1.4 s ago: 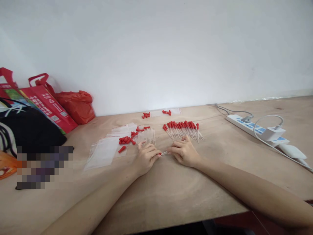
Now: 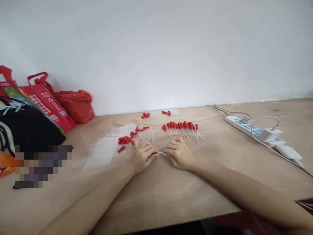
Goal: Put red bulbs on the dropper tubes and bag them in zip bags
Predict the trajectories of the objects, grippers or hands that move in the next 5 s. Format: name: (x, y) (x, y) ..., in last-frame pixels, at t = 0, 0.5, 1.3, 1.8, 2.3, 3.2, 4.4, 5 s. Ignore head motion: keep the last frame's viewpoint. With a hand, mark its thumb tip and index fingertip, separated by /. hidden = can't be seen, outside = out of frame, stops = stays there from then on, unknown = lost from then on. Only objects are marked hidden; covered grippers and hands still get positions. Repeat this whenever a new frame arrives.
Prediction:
red rubber bulb: (155, 153) (164, 128) hidden hidden hidden hidden hidden hidden
clear dropper tube: (163, 153) (170, 134) hidden hidden hidden hidden hidden hidden
red rubber bulb: hidden hidden hidden hidden hidden (157, 146) (158, 151) (159, 154)
clear dropper tube: hidden hidden hidden hidden (166, 135) (166, 144) (165, 149) (167, 153)
left hand: (158, 152)/(157, 155) (146, 145)/(144, 134) (137, 144)/(136, 142) (134, 142)/(133, 143) (134, 139)/(132, 138) (155, 147)/(159, 147) (160, 151)/(161, 153) (162, 154)/(161, 156)
right hand: (165, 154)/(165, 155) (169, 134)/(169, 137) (160, 131)/(162, 132) (153, 135)/(156, 137) (168, 139)/(170, 140) (171, 145)/(168, 144) (174, 147)/(165, 148) (166, 151)/(167, 156)

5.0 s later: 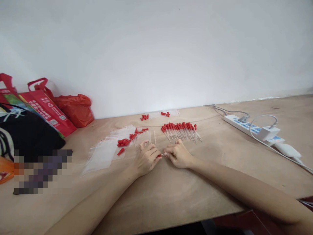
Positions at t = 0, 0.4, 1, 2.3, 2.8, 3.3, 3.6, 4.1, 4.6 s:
red rubber bulb: (158, 156) (156, 147) (178, 126) hidden hidden hidden hidden hidden hidden
red rubber bulb: hidden hidden hidden hidden hidden hidden (138, 123) (154, 151) (155, 148)
clear dropper tube: hidden hidden hidden hidden hidden hidden (165, 131) (165, 145) (164, 146)
left hand: (161, 156)/(160, 158) (153, 148)/(155, 144) (147, 149)/(148, 144) (142, 137)/(144, 134) (140, 129)/(141, 128) (147, 128)/(145, 130) (141, 124)/(140, 121) (154, 152)/(157, 151) (156, 150)/(157, 148)
right hand: (165, 152)/(166, 158) (167, 150)/(167, 152) (178, 129)/(179, 130) (163, 134)/(164, 135) (162, 135)/(165, 136) (165, 135)/(166, 137) (170, 134)/(170, 135) (172, 146)/(167, 146) (169, 148)/(166, 148)

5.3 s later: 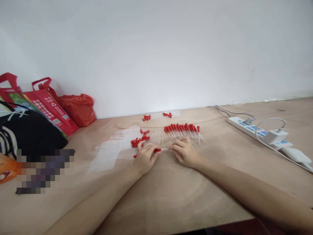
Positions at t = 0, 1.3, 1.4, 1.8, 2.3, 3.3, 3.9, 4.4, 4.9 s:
red rubber bulb: (157, 150) (160, 157) (159, 155) hidden hidden hidden hidden hidden hidden
clear dropper tube: (166, 149) (166, 154) (166, 153) (183, 134) hidden hidden hidden hidden hidden
red rubber bulb: (135, 157) (135, 157) (135, 157) (135, 157) (138, 153) (146, 152) (157, 148) (159, 149) (160, 153)
clear dropper tube: hidden hidden hidden hidden hidden (166, 136) (168, 147) (167, 148) (168, 150)
left hand: (159, 151)/(159, 151) (162, 156)/(163, 157) (161, 154)/(162, 155) (148, 154)/(145, 150) (142, 155)/(139, 155) (148, 152)/(148, 153) (159, 149)/(162, 144) (160, 149)/(162, 149) (162, 152)/(163, 154)
right hand: (172, 150)/(169, 150) (169, 153)/(168, 154) (168, 153)/(168, 154) (182, 133)/(181, 135) (181, 129)/(182, 129) (170, 140)/(167, 137) (173, 148)/(171, 147) (174, 148)/(170, 148) (175, 147)/(170, 148)

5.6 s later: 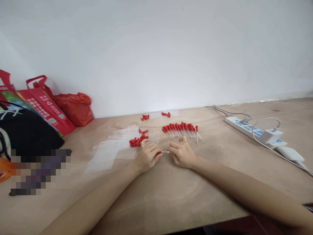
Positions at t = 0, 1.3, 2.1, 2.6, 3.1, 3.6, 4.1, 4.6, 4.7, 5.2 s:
red rubber bulb: hidden hidden hidden (149, 140) (155, 150) (155, 150) (157, 153) (158, 157) (159, 157) (157, 144)
clear dropper tube: hidden hidden hidden (164, 134) (164, 148) (164, 150) (165, 152) (166, 155) (166, 155) (166, 148)
left hand: (161, 153)/(161, 154) (155, 148)/(154, 146) (146, 129)/(137, 127) (149, 141)/(150, 141) (156, 151)/(157, 151) (157, 150)/(158, 151) (159, 153)/(159, 155) (161, 156)/(161, 158) (161, 156)/(161, 159) (155, 149)/(155, 140)
right hand: (169, 151)/(170, 153) (173, 130)/(175, 129) (157, 135)/(160, 136) (165, 136)/(166, 136) (170, 148)/(169, 149) (168, 151)/(168, 151) (170, 150)/(169, 154) (167, 154)/(167, 156) (166, 154)/(167, 157) (167, 148)/(167, 150)

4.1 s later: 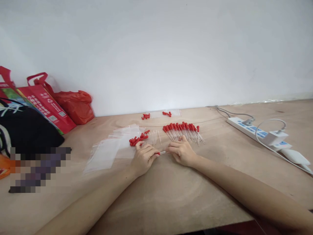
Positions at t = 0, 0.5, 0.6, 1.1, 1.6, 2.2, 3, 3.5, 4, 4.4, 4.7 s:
red rubber bulb: (157, 153) (158, 157) (159, 157) (157, 144) (162, 130) stops
clear dropper tube: (165, 152) (166, 155) (166, 155) (166, 148) hidden hidden (164, 137) stops
red rubber bulb: hidden hidden hidden hidden hidden hidden (156, 150) (156, 151) (158, 156) (156, 158) (157, 159)
clear dropper tube: hidden hidden hidden hidden hidden hidden (169, 145) (165, 151) (166, 154) stops
left hand: (159, 153)/(159, 155) (161, 156)/(161, 158) (161, 156)/(161, 159) (155, 149)/(155, 140) (149, 148)/(148, 147) (148, 131)/(145, 133) (155, 152)/(158, 152) (156, 152)/(158, 152) (159, 156)/(160, 158) (160, 158)/(159, 160) (161, 159)/(160, 161)
right hand: (171, 150)/(169, 155) (167, 154)/(167, 156) (167, 155)/(167, 157) (168, 148)/(167, 150) (163, 135)/(164, 134) (159, 136)/(162, 137) (175, 149)/(169, 147) (172, 153)/(164, 150) (175, 153)/(165, 153) (171, 156)/(167, 157) (167, 157)/(166, 161)

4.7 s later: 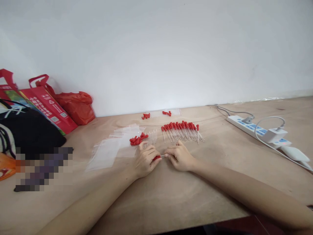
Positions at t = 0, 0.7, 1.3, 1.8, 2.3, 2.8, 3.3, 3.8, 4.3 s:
red rubber bulb: (157, 157) (165, 130) hidden hidden hidden hidden hidden hidden hidden
clear dropper tube: (165, 155) (170, 135) hidden hidden hidden hidden hidden hidden hidden
red rubber bulb: hidden hidden hidden hidden (149, 140) (153, 151) (156, 150) (158, 156) (158, 159)
clear dropper tube: hidden hidden hidden hidden (163, 137) (166, 148) (165, 149) (166, 154) (166, 158)
left hand: (161, 158)/(160, 159) (142, 142)/(141, 138) (141, 140)/(141, 138) (146, 136)/(148, 136) (149, 142)/(148, 138) (155, 151)/(156, 146) (157, 150)/(159, 150) (160, 156)/(161, 158) (162, 159)/(161, 160)
right hand: (167, 155)/(166, 160) (168, 134)/(167, 135) (161, 131)/(162, 131) (154, 134)/(156, 135) (162, 136)/(163, 137) (173, 151)/(169, 150) (171, 151)/(166, 150) (175, 152)/(166, 153) (169, 157)/(168, 159)

